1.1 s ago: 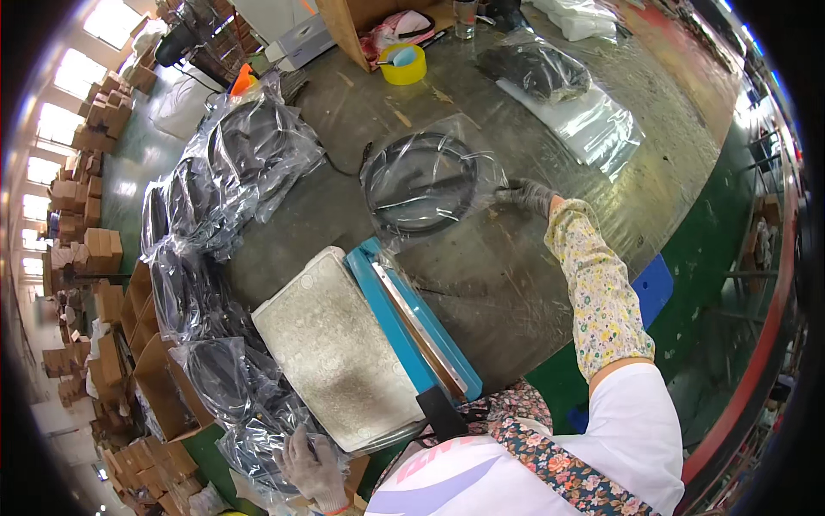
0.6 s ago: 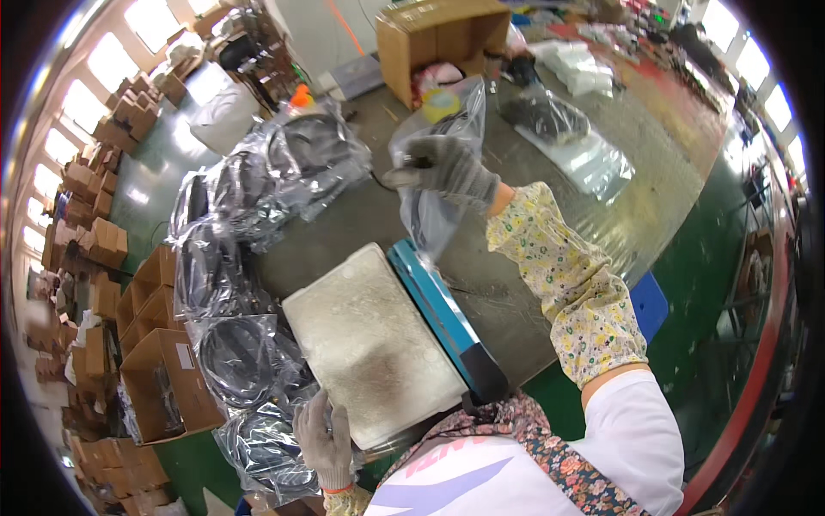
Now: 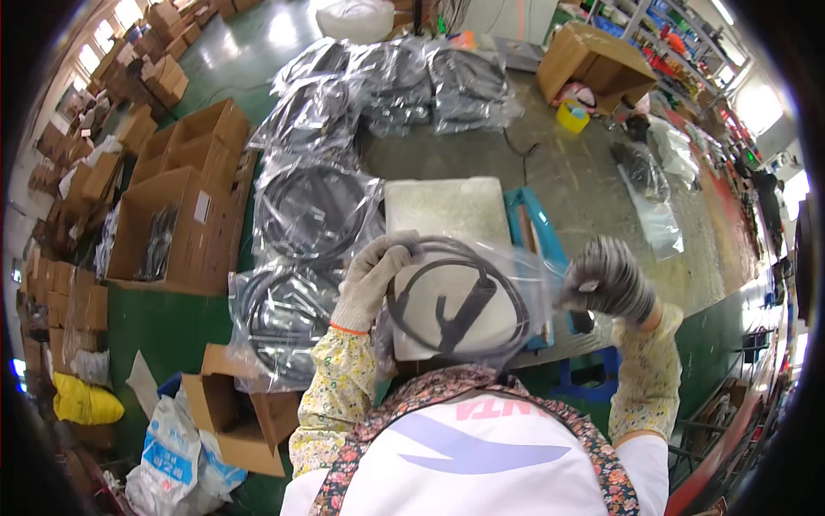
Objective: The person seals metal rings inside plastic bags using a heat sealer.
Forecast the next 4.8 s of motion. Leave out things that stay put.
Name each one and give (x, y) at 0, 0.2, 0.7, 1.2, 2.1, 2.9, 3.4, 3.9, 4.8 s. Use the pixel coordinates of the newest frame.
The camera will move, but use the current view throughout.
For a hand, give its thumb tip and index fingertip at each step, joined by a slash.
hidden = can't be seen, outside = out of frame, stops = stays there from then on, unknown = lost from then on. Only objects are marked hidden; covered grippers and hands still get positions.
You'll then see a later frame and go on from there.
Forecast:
clear plastic bag with coiled black cable: (458, 301) (463, 304) (477, 315) (455, 292) (471, 293) (475, 283) (477, 283) (476, 288) (284, 251)
left hand: (406, 248)/(417, 238) (400, 268)/(410, 260) (371, 286)/(382, 271) (519, 236)/(515, 239) (516, 233)/(501, 227) (458, 293)/(450, 255) (462, 291)/(454, 256) (427, 276)/(441, 252) (313, 419)/(288, 412)
right hand: (561, 308)/(581, 287) (553, 342)/(571, 322) (559, 355)/(567, 336) (525, 349)/(524, 351) (531, 327)/(542, 296) (526, 324)/(546, 290) (528, 325)/(547, 289) (511, 263)/(513, 229) (364, 253)/(352, 230)

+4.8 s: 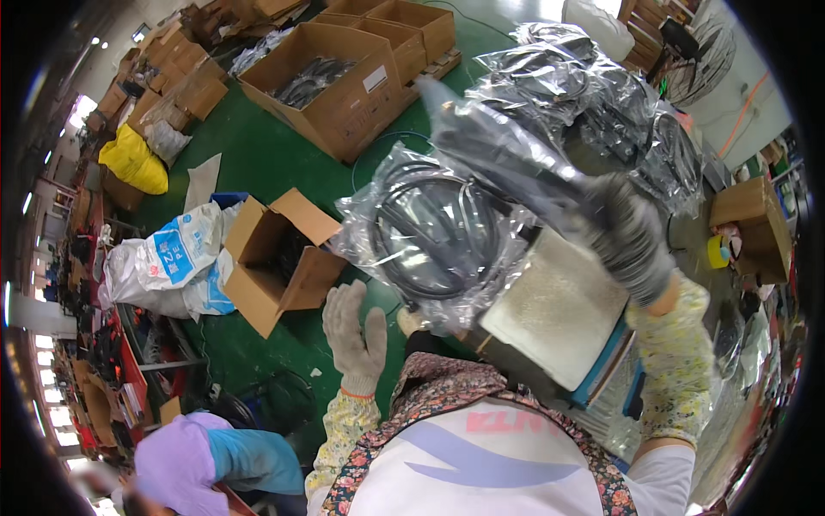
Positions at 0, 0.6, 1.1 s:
clear plastic bag with coiled black cable: (509, 155) (446, 226) (445, 230)
left hand: (381, 311)/(366, 287) (418, 217)/(419, 180) (445, 244)/(458, 204)
right hand: (576, 215)/(579, 189) (463, 267)/(476, 226) (430, 278)/(463, 235)

